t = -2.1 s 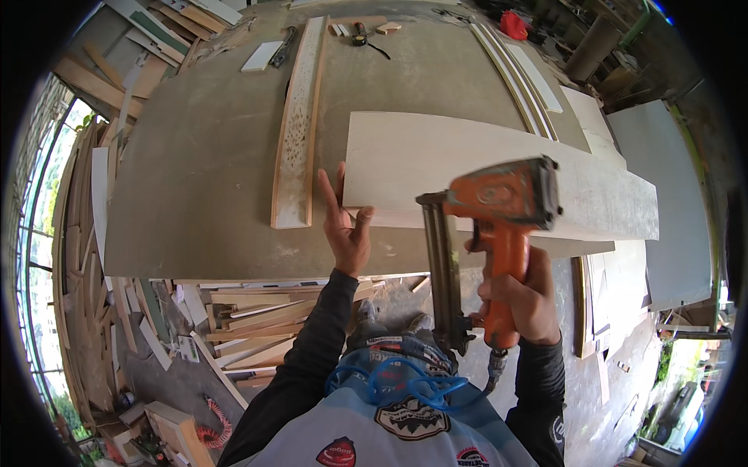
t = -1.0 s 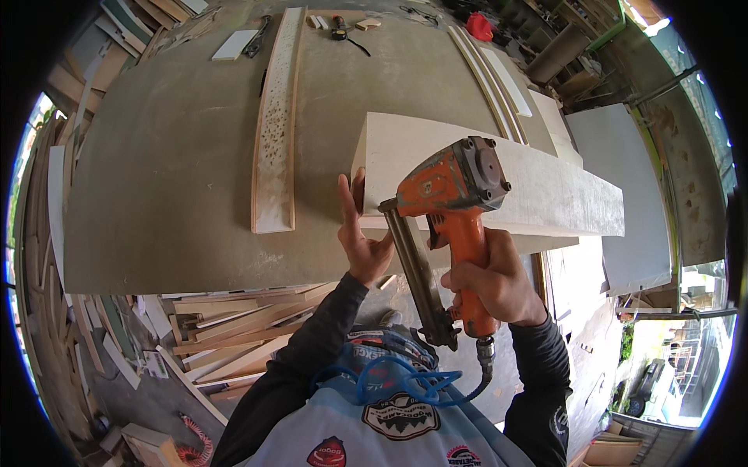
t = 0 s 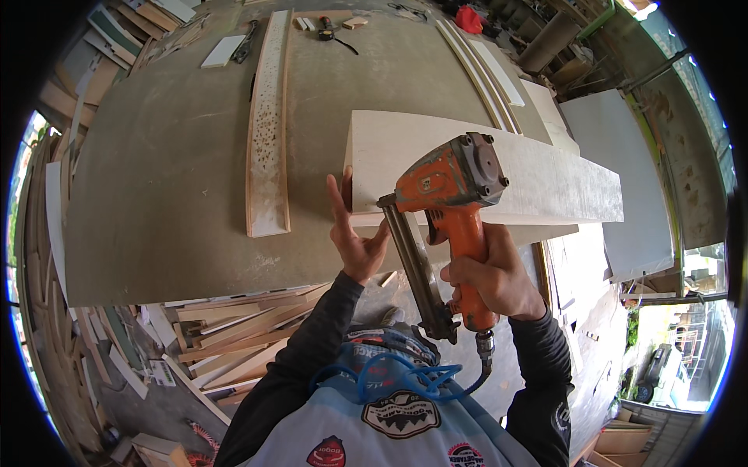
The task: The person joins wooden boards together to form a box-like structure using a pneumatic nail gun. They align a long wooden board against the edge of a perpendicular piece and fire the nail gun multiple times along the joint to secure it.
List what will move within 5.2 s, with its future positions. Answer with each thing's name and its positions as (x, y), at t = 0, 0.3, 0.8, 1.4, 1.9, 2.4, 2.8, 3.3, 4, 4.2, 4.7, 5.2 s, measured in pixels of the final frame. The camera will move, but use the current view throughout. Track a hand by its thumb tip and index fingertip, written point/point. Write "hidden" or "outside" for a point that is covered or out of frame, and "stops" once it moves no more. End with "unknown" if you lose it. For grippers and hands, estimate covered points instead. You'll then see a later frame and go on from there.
orange pneumatic nail gun: (451, 210) (452, 211) (548, 275) (551, 248) (565, 249) (562, 229) (559, 235) (561, 230) (560, 226) (559, 225) stops
left hand: (398, 215)/(326, 177) (396, 213)/(326, 176) (475, 145)/(457, 114) (500, 148)/(468, 125) (499, 146)/(471, 125) (493, 149)/(480, 125) (455, 209)/(481, 148) (459, 208)/(483, 146) unknown
right hand: (452, 271)/(442, 243) (452, 270)/(444, 240) (532, 307)/(531, 290) (544, 285)/(536, 266) (555, 286)/(550, 267) (558, 263)/(552, 254) (554, 269)/(547, 257) (561, 271)/(553, 259) (558, 266)/(548, 249) (557, 267)/(548, 249) (552, 268)/(542, 253) (551, 268)/(545, 256)

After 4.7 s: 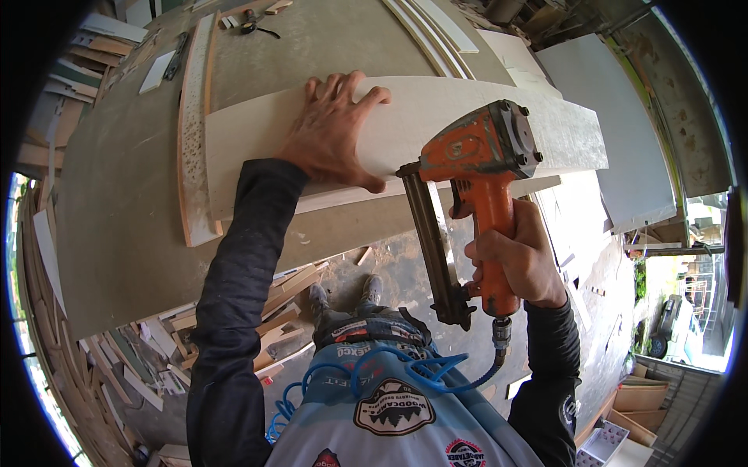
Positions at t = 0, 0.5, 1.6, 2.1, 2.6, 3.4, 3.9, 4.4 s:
orange pneumatic nail gun: (479, 181) (471, 180) (421, 181) (403, 183) (356, 186) (341, 194) (489, 236) (553, 244)
long wooden box structure: (407, 131) (401, 127) (375, 120) (359, 122) (436, 123) (429, 132) (431, 135) (483, 137)
left hand: (373, 180)/(384, 101) (371, 151)/(359, 83) (277, 112)/(249, 116) (281, 112)/(253, 116) (282, 111)/(256, 112) (283, 111)/(254, 114) (268, 120)/(244, 108) (455, 174)/(470, 97)
right hand: (477, 242)/(469, 220) (469, 243)/(467, 225) (422, 250)/(416, 221) (405, 253)/(402, 224) (359, 256)/(363, 233) (343, 260)/(348, 243) (465, 285)/(466, 262) (540, 275)/(539, 264)

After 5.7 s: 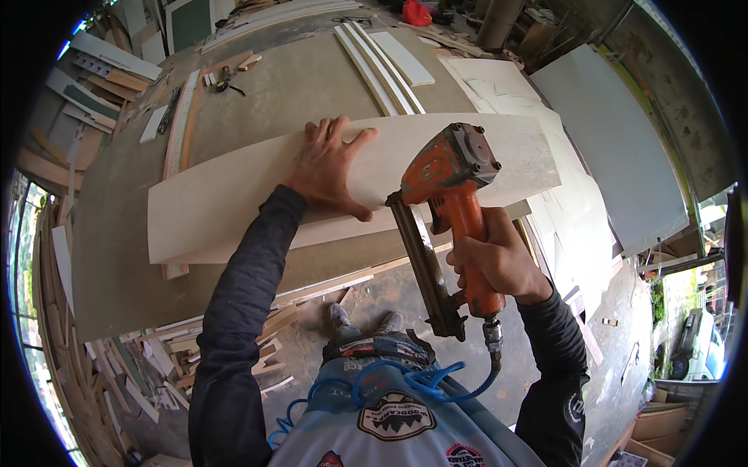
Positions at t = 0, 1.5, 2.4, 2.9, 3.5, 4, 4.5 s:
orange pneumatic nail gun: (449, 198) (393, 211) (380, 214) (371, 214) (505, 220) (543, 229) (554, 207)
long wooden box structure: (374, 175) (344, 181) (336, 184) (333, 183) (370, 178) (396, 181) (410, 179)
left hand: (362, 213)/(372, 132) (280, 159)/(242, 163) (286, 156)/(247, 162) (285, 155)/(248, 161) (339, 157)/(317, 128) (441, 206)/(453, 126) (439, 203)/(451, 124)
right hand: (456, 248)/(453, 245) (397, 269)/(398, 256) (383, 275)/(381, 250) (373, 276)/(372, 252) (495, 268)/(488, 243) (537, 271)/(528, 251) (555, 248)/(547, 238)

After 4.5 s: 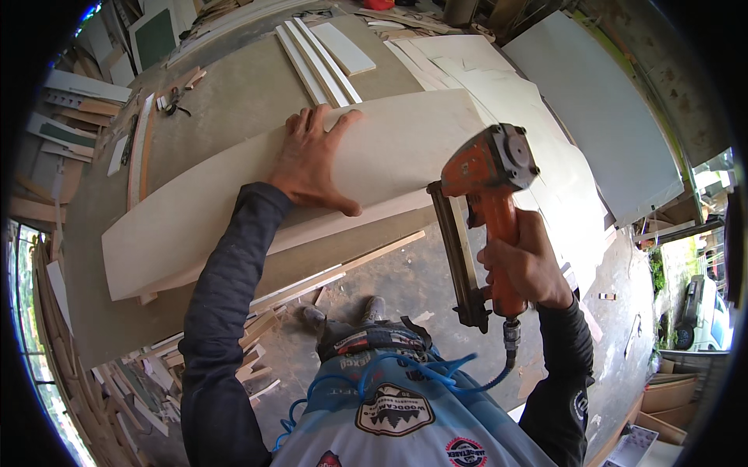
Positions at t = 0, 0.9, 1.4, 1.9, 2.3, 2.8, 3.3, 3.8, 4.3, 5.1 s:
orange pneumatic nail gun: (487, 198) (480, 190) (469, 191) (542, 211) (535, 181) (551, 155) (539, 137) stops
long wooden box structure: (316, 187) (320, 184) (329, 176) (348, 171) (353, 169) stops
left hand: (355, 208)/(357, 115) (397, 186)/(360, 100) (402, 174)/(383, 88) (428, 166)/(421, 91) (423, 167)/(418, 92) stops
right hand: (488, 254)/(484, 238) (481, 242)/(476, 231) (463, 236)/(464, 217) (529, 251)/(526, 233) (528, 225)/(527, 209) (555, 188)/(557, 178) (547, 173)/(544, 167) (548, 172)/(547, 157) (544, 172)/(543, 167) (541, 176)/(541, 161)

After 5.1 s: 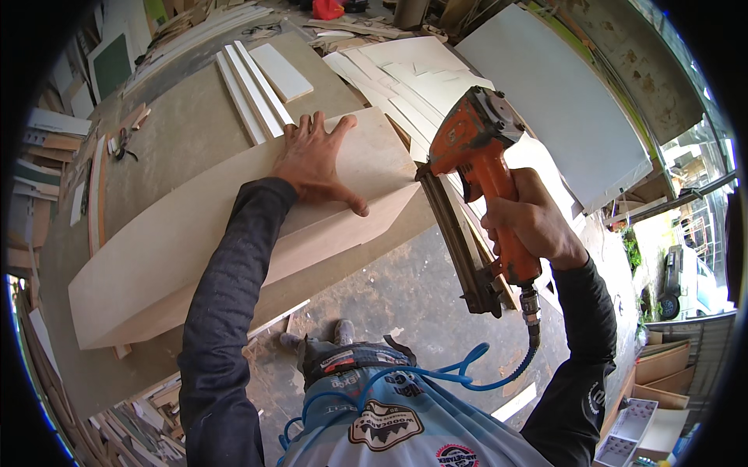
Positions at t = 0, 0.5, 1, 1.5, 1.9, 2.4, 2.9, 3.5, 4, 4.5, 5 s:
orange pneumatic nail gun: (478, 163) (476, 164) (472, 164) (458, 167) (453, 168) (452, 175) (423, 174) (399, 183) (395, 186) (354, 201) (330, 205)
long wooden box structure: (286, 217) (287, 217) (288, 218) (289, 218) (288, 218) (283, 219) (263, 221) (250, 224) (247, 224) (235, 227) (224, 232)
right hand: (485, 216)/(488, 191) (483, 216)/(484, 196) (482, 214)/(478, 210) (470, 216)/(468, 217) (467, 221)/(464, 221) (464, 228)/(462, 221) (440, 230)/(436, 224) (418, 245)/(419, 240) (416, 247)/(416, 245) (377, 262)/(378, 257) (352, 267)/(359, 266)

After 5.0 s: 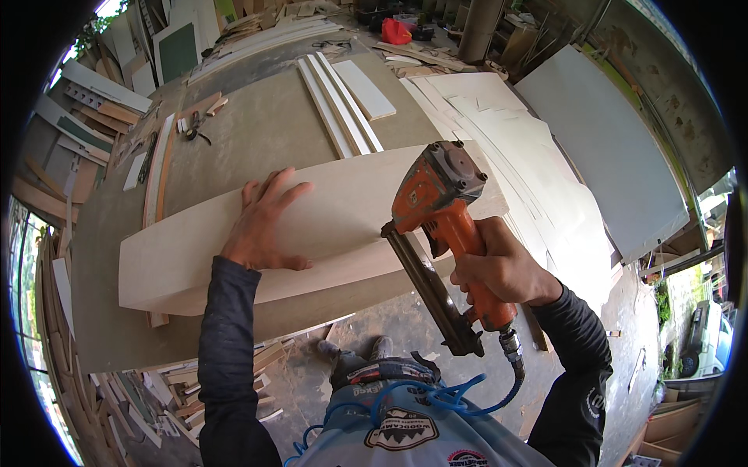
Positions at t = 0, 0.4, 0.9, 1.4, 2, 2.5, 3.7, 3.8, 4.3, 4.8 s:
orange pneumatic nail gun: (443, 216) (437, 217) (427, 218) (381, 223) (382, 225) (378, 227) (478, 334) (482, 338) (498, 363) (499, 368)
long wooden box structure: (318, 225) (317, 225) (308, 230) (300, 232) (298, 232) (295, 233) (362, 241) (358, 254) (366, 316) (340, 295)
left hand: (310, 268)/(307, 186) (310, 267)/(308, 186) (315, 267)/(308, 186) (244, 283)/(230, 212) (247, 282)/(230, 212) (248, 281)/(230, 213) (335, 282)/(345, 189) (328, 296)/(341, 204) (347, 372)/(367, 344) (359, 345)/(376, 344)
right hand: (456, 269)/(457, 270) (452, 269)/(452, 271) (442, 270)/(443, 271) (401, 281)/(407, 283) (402, 280)/(405, 284) (398, 282)/(400, 283) (478, 327)/(475, 328) (479, 333)/(477, 333) (492, 366)/(491, 357) (496, 367)/(492, 364)

